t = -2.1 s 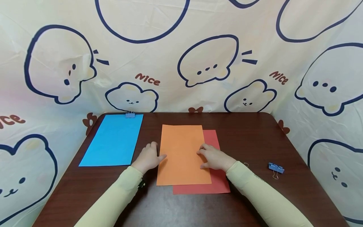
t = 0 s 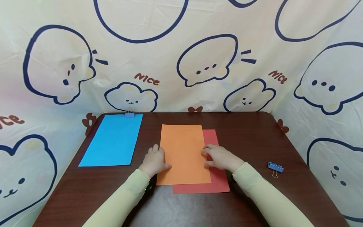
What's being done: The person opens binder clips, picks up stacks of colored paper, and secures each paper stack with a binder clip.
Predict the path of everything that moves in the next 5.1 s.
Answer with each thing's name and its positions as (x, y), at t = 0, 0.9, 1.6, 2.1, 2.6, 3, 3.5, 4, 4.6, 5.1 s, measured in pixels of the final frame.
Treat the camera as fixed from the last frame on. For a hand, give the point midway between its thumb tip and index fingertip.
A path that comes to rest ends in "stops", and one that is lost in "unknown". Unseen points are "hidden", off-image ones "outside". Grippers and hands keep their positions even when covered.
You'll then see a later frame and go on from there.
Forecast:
yellow binder clip: hidden (242, 173) (243, 172) (243, 173) (243, 173) (242, 171) (241, 168) (238, 165) stops
right hand: (199, 159) (227, 159) (235, 163) (239, 166) (240, 167) (239, 165) (238, 163) (236, 164) (236, 168) (234, 163)

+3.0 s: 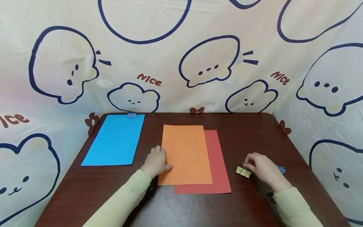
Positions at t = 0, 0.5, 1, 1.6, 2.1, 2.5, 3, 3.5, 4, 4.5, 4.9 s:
yellow binder clip: (243, 172) (242, 168) (240, 166) (240, 166) (240, 166) (241, 167) (239, 166) (239, 166) (236, 161) (229, 156) (223, 152)
left hand: (164, 161) (165, 161) (164, 161) (164, 161) (165, 161) (165, 161) (165, 160) (165, 156) (163, 149) stops
right hand: (241, 166) (239, 164) (237, 165) (237, 169) (236, 164) (236, 166) (234, 166) (234, 164) (232, 160) (224, 155) (219, 152)

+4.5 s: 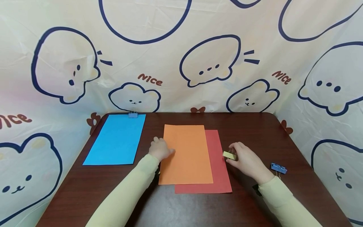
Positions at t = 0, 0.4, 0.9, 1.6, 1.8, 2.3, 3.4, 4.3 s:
yellow binder clip: (230, 156) (224, 152) (220, 150) stops
right hand: (225, 155) (220, 152) (216, 150) stops

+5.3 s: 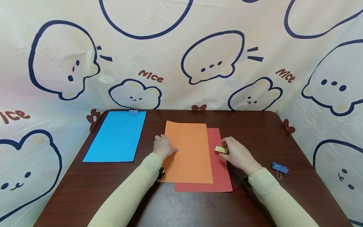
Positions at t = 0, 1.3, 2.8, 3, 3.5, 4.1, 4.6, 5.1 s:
yellow binder clip: (221, 149) (221, 149) (221, 150) (221, 150) (221, 149) (220, 148) (220, 145) (218, 142)
left hand: (168, 145) (163, 142) stops

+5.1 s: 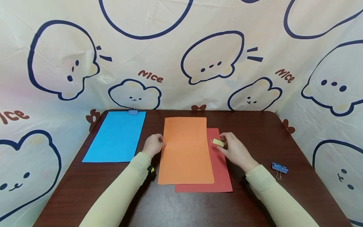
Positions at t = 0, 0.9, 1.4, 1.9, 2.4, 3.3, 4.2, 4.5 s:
yellow binder clip: (218, 143) (207, 130) (199, 124) (191, 120) (186, 116) (184, 117) (184, 120) (184, 121)
right hand: (215, 143) (205, 130) (197, 124) (190, 119) (185, 115) (182, 114) (182, 118) (182, 118)

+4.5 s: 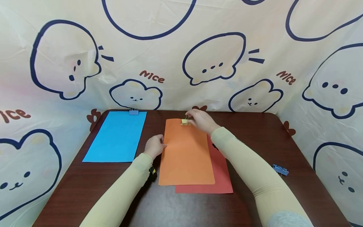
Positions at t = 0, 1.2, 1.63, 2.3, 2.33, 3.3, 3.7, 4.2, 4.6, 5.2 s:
orange paper stack: (187, 151) (186, 151) (186, 151) (186, 151) (186, 151) (186, 152) (185, 152) (182, 153) (177, 151) (173, 151)
yellow binder clip: (185, 122) (186, 121) (186, 121) (186, 122) (186, 122) (184, 124) (185, 124) (182, 125) (177, 124) (174, 123)
left hand: (162, 145) (162, 145) (162, 145) (162, 145) (162, 145) (162, 145) (162, 144) (158, 142) (153, 142) (149, 142)
right hand: (183, 119) (184, 117) (184, 118) (195, 132) (196, 134) (210, 162) stops

